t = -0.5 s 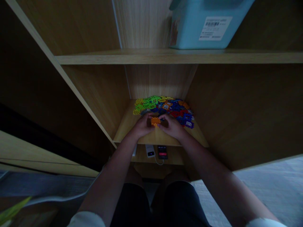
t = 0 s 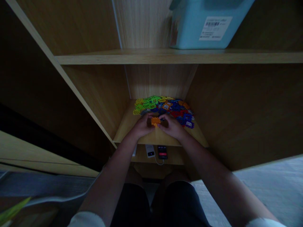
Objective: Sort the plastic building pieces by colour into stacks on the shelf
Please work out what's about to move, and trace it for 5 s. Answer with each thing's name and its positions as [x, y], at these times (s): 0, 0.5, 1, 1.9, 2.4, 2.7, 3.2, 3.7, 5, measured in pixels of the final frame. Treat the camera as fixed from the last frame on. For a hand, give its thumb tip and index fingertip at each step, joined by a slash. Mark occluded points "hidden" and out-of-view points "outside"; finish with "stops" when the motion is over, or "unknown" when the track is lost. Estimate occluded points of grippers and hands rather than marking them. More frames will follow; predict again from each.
orange piece with white window: [167, 106] [167, 106] [166, 106] [153, 113] [155, 115] [155, 116] [157, 117] [155, 119] [156, 120]
left hand: [154, 127]/[154, 115] [155, 127]/[154, 115] [154, 123]/[153, 114] [151, 117]/[151, 110] [151, 118]/[153, 115] [151, 118]/[153, 115] [151, 118]/[150, 112] [157, 128]/[153, 113] [156, 126]/[153, 113]
right hand: [159, 125]/[159, 120] [166, 115]/[166, 114] [169, 111]/[168, 108] [159, 123]/[153, 118] [159, 121]/[157, 116] [159, 121]/[158, 118] [160, 121]/[161, 119] [159, 123]/[160, 120] [166, 114]/[165, 112]

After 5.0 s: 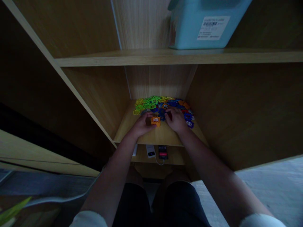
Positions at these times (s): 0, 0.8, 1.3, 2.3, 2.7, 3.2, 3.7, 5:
orange piece with white window: [166, 107] [165, 106] [150, 115] [153, 118] [156, 117] stops
left hand: [156, 126]/[153, 114] [157, 123]/[153, 114] [151, 118]/[151, 110] [151, 120]/[154, 115] [151, 121]/[150, 112] [155, 126]/[152, 113] stops
right hand: [165, 114]/[165, 112] [166, 116]/[164, 107] [159, 124]/[151, 119] [158, 122]/[156, 119] [159, 120]/[160, 118] [158, 123]/[159, 120] [159, 124]/[159, 120] [167, 113]/[166, 113]

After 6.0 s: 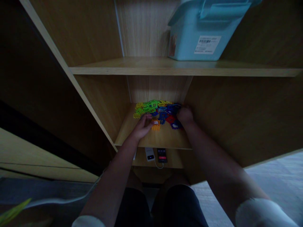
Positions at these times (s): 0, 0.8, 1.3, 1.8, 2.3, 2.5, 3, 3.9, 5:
plain orange square piece: hidden [172, 103] [157, 113] [150, 114] [149, 115] [149, 115] [152, 117] [158, 118] [156, 122]
plain orange square piece: hidden [173, 104] [159, 113] [161, 112] [167, 116] [167, 115] hidden hidden hidden
left hand: [154, 122]/[152, 117] [153, 121]/[151, 117] [153, 121]/[153, 116] [146, 117]/[143, 112] [146, 117]/[145, 114] [146, 117]/[145, 115] [149, 117]/[147, 115] [153, 121]/[147, 114] [156, 128]/[152, 116]
right hand: [178, 111]/[177, 111] [175, 108]/[173, 105] [162, 118]/[158, 114] [165, 116]/[161, 112] [170, 117]/[165, 116] [169, 118]/[165, 117] [157, 123]/[157, 113] [160, 122]/[162, 117] [160, 124]/[160, 120]

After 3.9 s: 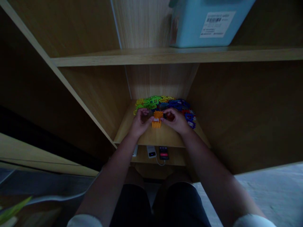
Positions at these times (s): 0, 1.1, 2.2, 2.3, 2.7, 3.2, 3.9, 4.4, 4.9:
plain orange square piece: hidden hidden [167, 111] [165, 110] [157, 116] stops
left hand: [153, 117]/[147, 111] [157, 125]/[152, 112] [157, 125]/[152, 112] [157, 125]/[152, 112] [157, 125]/[153, 113] [158, 124]/[153, 113] [158, 125]/[152, 113] [149, 114]/[150, 112] [144, 107]/[150, 115]
right hand: [161, 119]/[163, 114] [160, 121]/[161, 117] [167, 115]/[168, 113] [165, 114]/[166, 113] [160, 120]/[161, 118] [158, 122]/[159, 120] [157, 123]/[159, 120] [169, 110]/[165, 114] [171, 108]/[167, 113]

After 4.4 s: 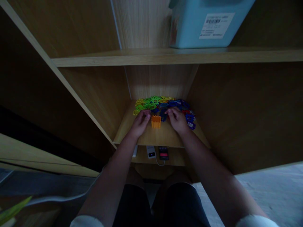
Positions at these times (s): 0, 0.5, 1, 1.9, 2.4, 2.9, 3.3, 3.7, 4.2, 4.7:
orange triangular toothed piece: hidden hidden hidden hidden [151, 102] [147, 107] [148, 107] [156, 112] [158, 109] [157, 114]
left hand: [149, 115]/[150, 112] [144, 107]/[150, 115] [152, 103]/[156, 110] [153, 109]/[153, 110] [150, 105]/[150, 104] [146, 106]/[147, 105] [148, 106]/[148, 106] [153, 105]/[161, 107] unknown
right hand: [169, 110]/[165, 114] [171, 108]/[167, 113] [171, 108]/[168, 113] [172, 108]/[168, 114] [172, 108]/[168, 113] [159, 117]/[159, 110] [156, 120]/[155, 112] [157, 120]/[157, 109] [161, 116]/[160, 109] [160, 117]/[159, 114]

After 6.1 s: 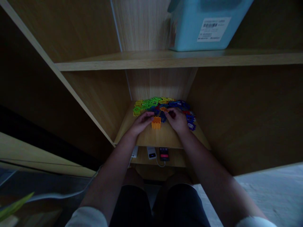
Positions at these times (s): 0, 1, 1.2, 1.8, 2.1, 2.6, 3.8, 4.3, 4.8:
orange triangular toothed piece: [163, 110] [158, 119] [157, 119] [158, 116] [158, 115] [157, 114] [157, 113] [158, 112] [159, 110]
right hand: [165, 112]/[166, 112] [157, 124]/[158, 117] [157, 124]/[159, 117] [158, 121]/[161, 114] [158, 121]/[161, 114] [158, 121]/[161, 114] [158, 119]/[162, 114] [159, 119]/[162, 115] [161, 117]/[162, 116]

